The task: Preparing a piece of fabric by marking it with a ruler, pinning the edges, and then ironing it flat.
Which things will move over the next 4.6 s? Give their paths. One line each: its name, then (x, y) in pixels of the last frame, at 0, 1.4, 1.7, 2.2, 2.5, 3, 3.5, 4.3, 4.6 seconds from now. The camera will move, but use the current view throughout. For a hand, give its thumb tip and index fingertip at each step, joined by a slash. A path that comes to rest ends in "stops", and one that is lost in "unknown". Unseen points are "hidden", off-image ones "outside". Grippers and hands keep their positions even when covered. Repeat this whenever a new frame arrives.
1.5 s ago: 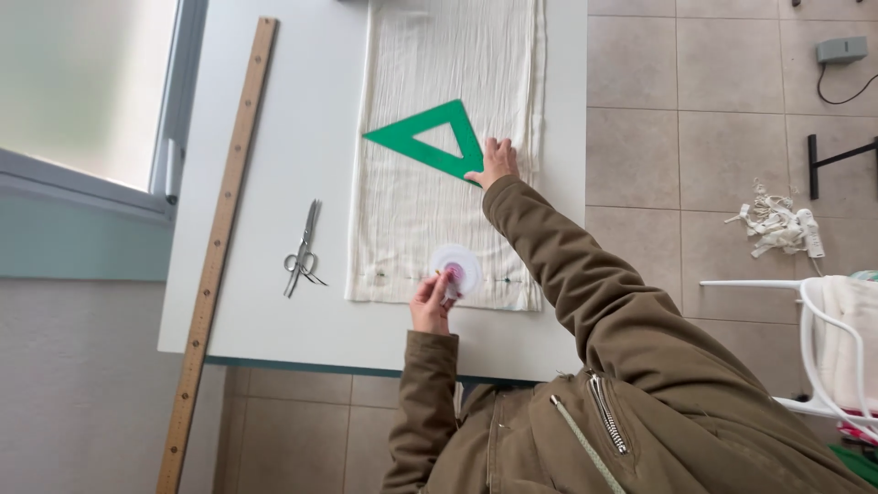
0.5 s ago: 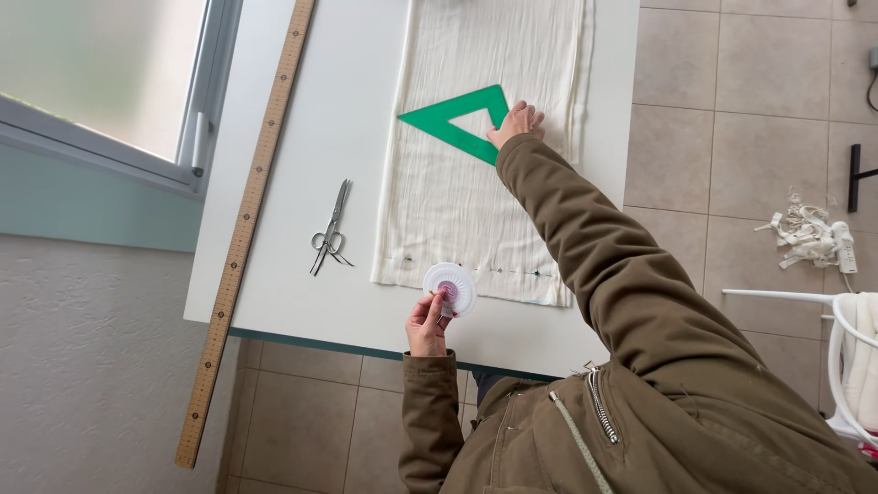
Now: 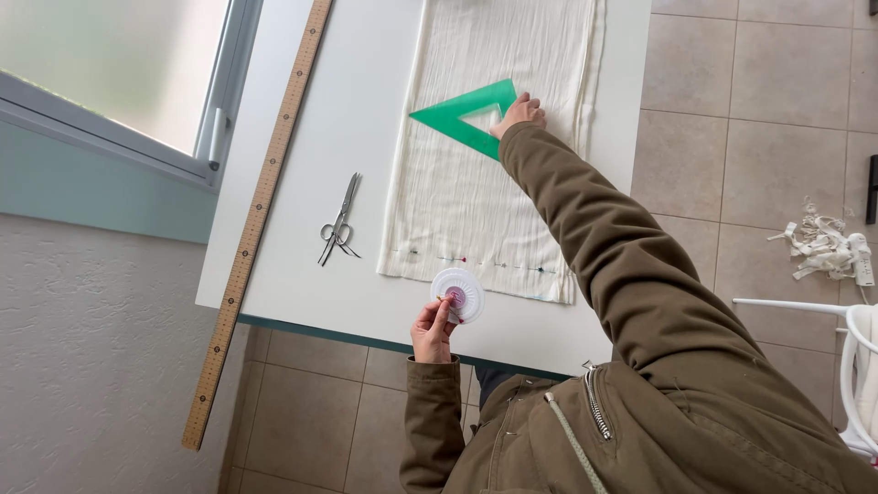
green triangular set square: (476, 118) outside outside outside outside outside outside outside hidden
round white pin wheel: (457, 295) outside outside outside outside outside outside outside hidden
left hand: (443, 305)/(445, 298) outside outside outside outside outside outside outside outside
right hand: (501, 127)/(527, 102) outside outside outside outside outside outside outside outside

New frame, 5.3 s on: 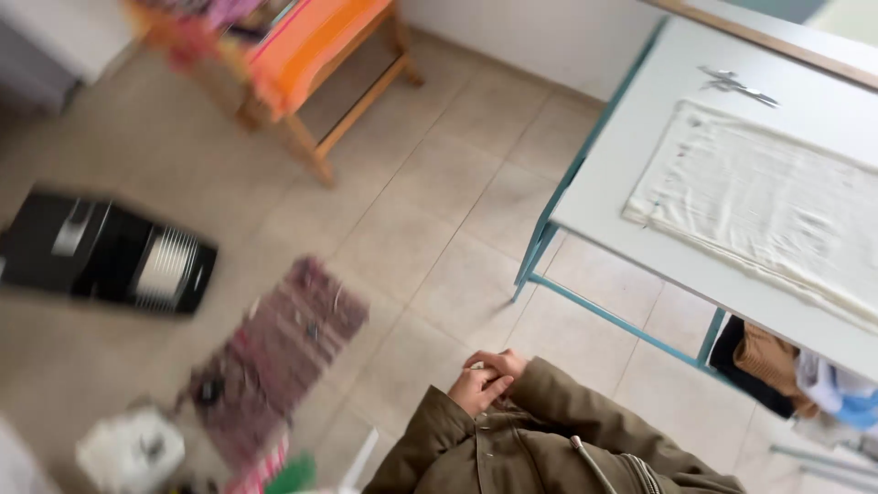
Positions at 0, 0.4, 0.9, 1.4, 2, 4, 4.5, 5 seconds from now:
long wooden ruler: (782, 45) (782, 45) (782, 45) (742, 108) (799, 108) outside outside outside
left hand: (509, 379)/(506, 376) (460, 172)/(467, 169) outside outside outside outside unknown
right hand: (484, 378)/(468, 363) (492, 162)/(492, 156) (523, 46)/(526, 44) outside outside outside outside outside

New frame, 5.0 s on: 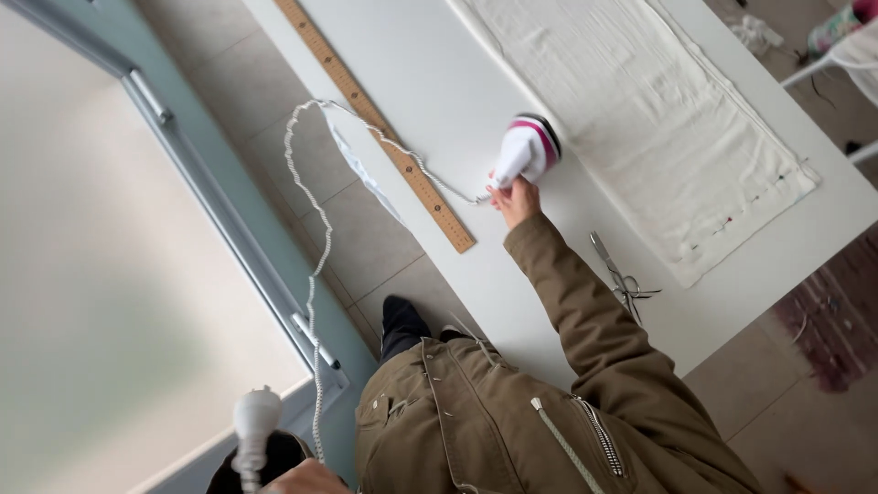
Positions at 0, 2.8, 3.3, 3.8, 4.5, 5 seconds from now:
white and magenta iron: (525, 151) (595, 321) stops
white power plug with cord: (257, 416) outside outside outside stops
metal scissors: (620, 281) (620, 281) (620, 281) (620, 281) (605, 240) (590, 196)
right hand: (486, 187)/(489, 176) outside outside outside (610, 277)/(591, 266) (685, 268)/(673, 262)

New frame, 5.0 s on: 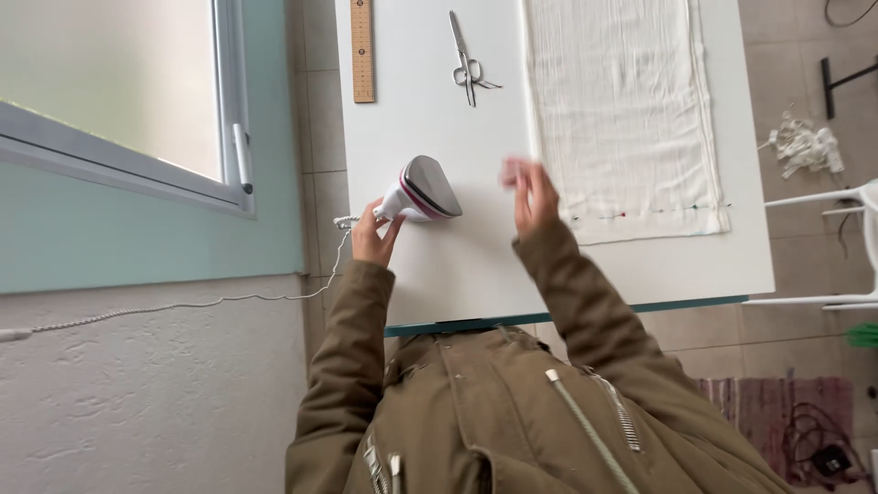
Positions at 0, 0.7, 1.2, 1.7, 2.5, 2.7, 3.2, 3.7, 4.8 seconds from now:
white and magenta iron: (420, 192) (476, 178) (473, 182) (464, 175) (476, 184) (479, 187) (474, 176) (482, 180) (450, 211)
left hand: (406, 221)/(382, 189) (448, 188)/(443, 164) (448, 192)/(439, 168) (440, 190)/(431, 163) (449, 200)/(440, 171) (454, 203)/(446, 174) (447, 198)/(438, 170) (453, 202)/(444, 172) (450, 252)/(430, 231)
right hand: (517, 177)/(506, 162) (469, 220)/(467, 191) (473, 213)/(468, 183) (473, 223)/(461, 183) (481, 225)/(470, 192) (479, 221)/(474, 188) (484, 222)/(475, 190) (484, 232)/(478, 200) (587, 247)/(583, 214)

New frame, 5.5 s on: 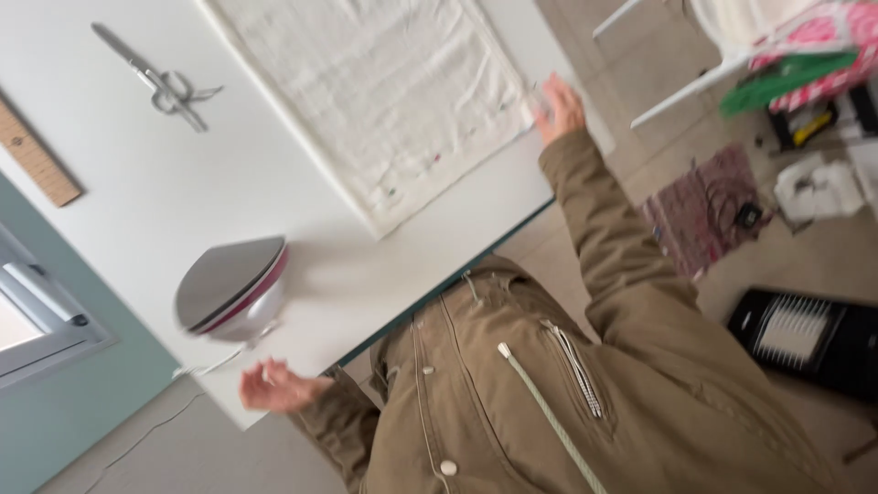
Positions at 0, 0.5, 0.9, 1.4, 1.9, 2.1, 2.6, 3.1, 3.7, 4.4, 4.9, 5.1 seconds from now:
cream white fabric piece: (377, 89) (377, 89) (377, 89) (405, 90) (408, 87) (406, 86) (403, 89) (400, 84) (393, 86) (388, 87) (379, 75) (379, 72)
left hand: (290, 350)/(260, 354) (437, 212)/(392, 194) (404, 224)/(388, 199) (381, 206)/(378, 201) (383, 195)/(367, 190) (374, 189)/(360, 189) (451, 193)/(417, 157) (465, 177)/(436, 139) (481, 173)/(453, 132) (508, 159)/(484, 115) (528, 146)/(507, 100) (528, 143)/(506, 98)
right hand: (536, 119)/(537, 91) (422, 184)/(402, 174) (453, 165)/(443, 155) (480, 174)/(466, 135) (425, 153)/(425, 143) (421, 148)/(421, 137) (424, 152)/(423, 136) (447, 136)/(448, 121) (482, 119)/(479, 102) (508, 116)/(502, 90) (504, 98)/(498, 77) (504, 96)/(501, 73)

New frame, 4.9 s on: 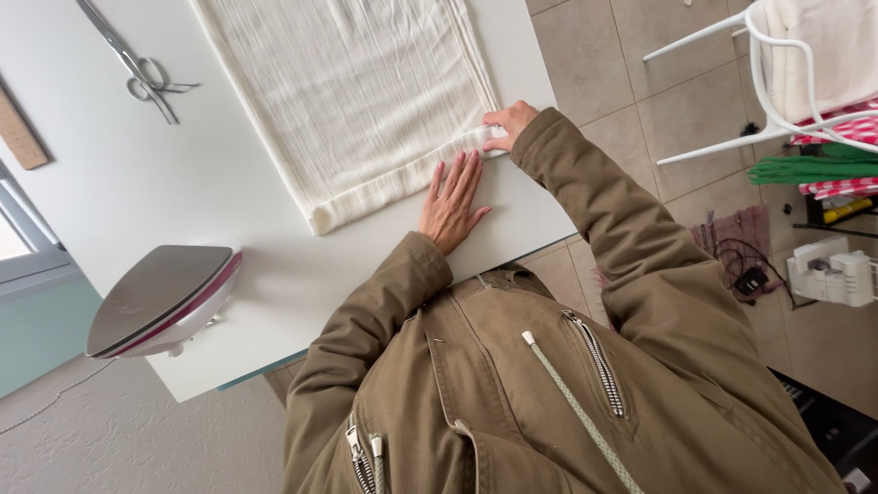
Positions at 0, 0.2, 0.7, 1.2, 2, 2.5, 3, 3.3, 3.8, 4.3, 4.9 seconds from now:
cream white fabric piece: (357, 103) (358, 99) (357, 103) (359, 102) (366, 108) (372, 111) (373, 118) (367, 120) (357, 118) stops
left hand: (490, 209)/(477, 161) (490, 207)/(477, 159) (488, 205)/(477, 159) (486, 205)/(476, 162) (455, 215)/(445, 172) (333, 221)/(307, 202) (321, 207)/(310, 207) (327, 209)/(313, 212) (325, 220)/(308, 207) (414, 226)/(385, 185) (399, 222)/(372, 184)
right hand: (485, 148)/(485, 124) (485, 146)/(489, 121) (492, 141)/(502, 122) (495, 142)/(506, 127) (470, 195)/(474, 145) (469, 195)/(471, 145) (471, 195)/(472, 147) (471, 194)/(472, 147) (467, 197)/(467, 150) (425, 226)/(417, 174) (456, 202)/(451, 150)

